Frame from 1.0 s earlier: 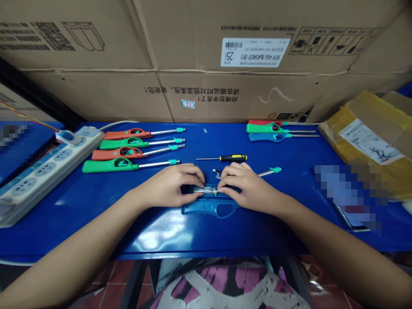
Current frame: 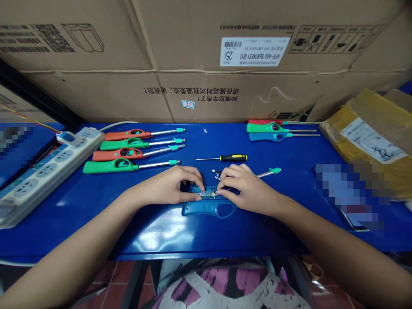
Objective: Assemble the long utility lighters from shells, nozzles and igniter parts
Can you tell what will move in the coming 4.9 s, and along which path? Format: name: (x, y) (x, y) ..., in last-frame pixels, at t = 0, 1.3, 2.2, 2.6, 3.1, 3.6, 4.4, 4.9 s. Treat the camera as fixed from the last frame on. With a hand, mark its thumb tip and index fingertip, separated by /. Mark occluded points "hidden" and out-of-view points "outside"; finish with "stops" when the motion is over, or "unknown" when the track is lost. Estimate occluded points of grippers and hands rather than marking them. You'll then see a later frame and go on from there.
clear gas tank: (203, 195) (204, 190) (203, 193) (205, 195) (206, 191) (205, 191) (203, 190) (197, 182)
blue lighter shell half: (210, 190) (212, 194) (211, 190) (211, 190) (212, 187) (213, 187) (218, 186) (215, 181)
metal nozzle tube with teal tip: (265, 174) (265, 174) (265, 174) (265, 174) (265, 174) (265, 174) (252, 175) (251, 179)
left hand: (201, 199)/(207, 195) (208, 193)/(214, 191) (206, 196)/(211, 195) (206, 196)/(209, 196) (208, 193)/(212, 190) (209, 192)/(213, 188) (208, 195)/(215, 186) (201, 186)/(209, 179)
right hand: (219, 192)/(219, 194) (221, 192)/(220, 194) (218, 192)/(221, 196) (219, 193)/(222, 197) (221, 189)/(224, 193) (221, 187)/(225, 189) (253, 177)/(245, 176) (250, 180)/(248, 183)

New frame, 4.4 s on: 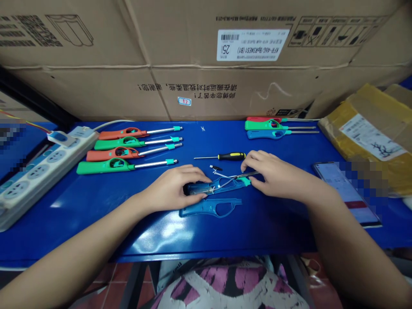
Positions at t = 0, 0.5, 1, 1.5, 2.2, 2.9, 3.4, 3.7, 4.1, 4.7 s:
clear gas tank: (201, 190) (194, 181) (194, 182) (195, 182) (195, 182) (195, 182) (195, 182) (195, 182) hidden hidden
metal nozzle tube with teal tip: (251, 174) (250, 178) (247, 178) (244, 183) (240, 182) (241, 183) (243, 183) (242, 183) (236, 180) (228, 183)
left hand: (206, 195)/(214, 185) (199, 186)/(207, 178) (199, 186)/(207, 179) (199, 187)/(208, 180) (200, 187)/(208, 180) (199, 187)/(208, 179) (200, 187)/(208, 179) (199, 186)/(207, 180) (210, 188)/(215, 180) (216, 186)/(219, 185)
right hand: (252, 176)/(243, 175) (249, 179)/(246, 182) (247, 179)/(245, 183) (246, 183)/(245, 188) (244, 181)/(247, 187) (247, 182)/(249, 187) (248, 182)/(249, 188) (248, 183)/(250, 188) (241, 182)/(241, 186) (234, 187)/(235, 190)

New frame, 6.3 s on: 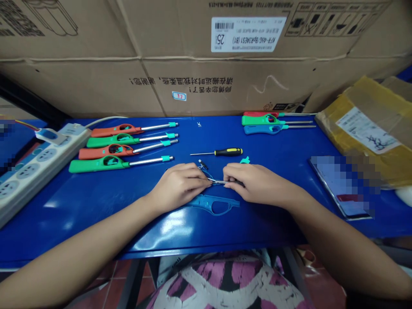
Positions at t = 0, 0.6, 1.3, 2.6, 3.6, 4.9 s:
right hand: (228, 184)/(230, 186) (227, 183)/(229, 185) (226, 182)/(228, 185) (226, 179)/(226, 187) (225, 183)/(219, 185) (227, 184)/(220, 188)

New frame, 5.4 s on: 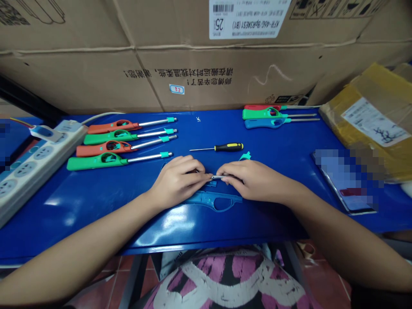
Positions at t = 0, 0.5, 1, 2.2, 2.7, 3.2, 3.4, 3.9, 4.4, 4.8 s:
left hand: (209, 180)/(212, 178) (209, 179)/(212, 177) (210, 181)/(212, 181) (209, 179)/(210, 178) (210, 181)/(211, 175) (206, 186)/(210, 172) (205, 190)/(210, 179) (206, 184)/(209, 178) stops

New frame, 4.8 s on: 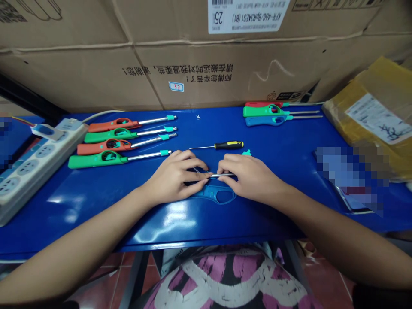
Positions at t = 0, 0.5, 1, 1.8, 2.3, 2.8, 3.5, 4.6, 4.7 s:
clear gas tank: hidden hidden (191, 172) (201, 173) (201, 174) (201, 174) (200, 175) (202, 175) (204, 176)
blue lighter shell half: (211, 183) (210, 176) (207, 170) (210, 170) (208, 171) (208, 172) (205, 172) (207, 173) (211, 174)
metal nozzle tube with teal tip: (223, 175) (226, 174) (228, 173) (242, 170) (275, 169) stops
black igniter with white wires: hidden hidden (210, 158) (210, 158) (219, 159) (217, 163) (212, 170) stops
left hand: (207, 182)/(213, 179) (204, 170)/(215, 163) (201, 174)/(204, 165) (196, 174)/(199, 167) (197, 174)/(202, 169) (196, 174)/(202, 170) (196, 173)/(203, 170) (196, 174)/(207, 169) (200, 176)/(215, 169)
right hand: (221, 177)/(223, 178) (224, 172)/(226, 175) (228, 170)/(231, 174) (242, 168)/(243, 173) (226, 159)/(225, 161) (222, 165)/(217, 159) (227, 168)/(216, 169) (226, 170)/(215, 171) (233, 162)/(219, 159)

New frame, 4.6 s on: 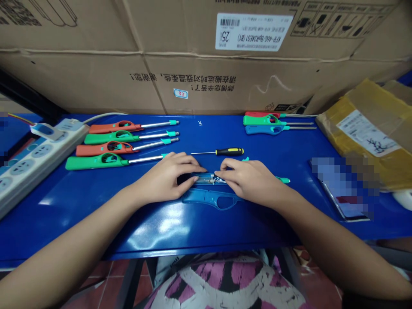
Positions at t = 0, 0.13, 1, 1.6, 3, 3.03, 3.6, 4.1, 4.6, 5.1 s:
teal plastic trigger: (246, 160) (244, 160) (232, 163) (215, 175) (221, 175) (220, 176) (221, 175) (221, 177) stops
left hand: (198, 179)/(208, 175) (202, 181)/(216, 175) (208, 180)/(216, 167) (209, 183)/(215, 173) (209, 183)/(214, 175) (209, 183)/(214, 176) (209, 182)/(214, 174) (210, 183)/(215, 175) stops
right hand: (227, 176)/(216, 177) (234, 168)/(220, 165) (230, 165)/(231, 162) (215, 175)/(209, 171) (225, 178)/(218, 175) (225, 177)/(218, 175) (227, 174)/(224, 174) (223, 173)/(225, 179) (223, 173)/(229, 181) (222, 175)/(235, 182)

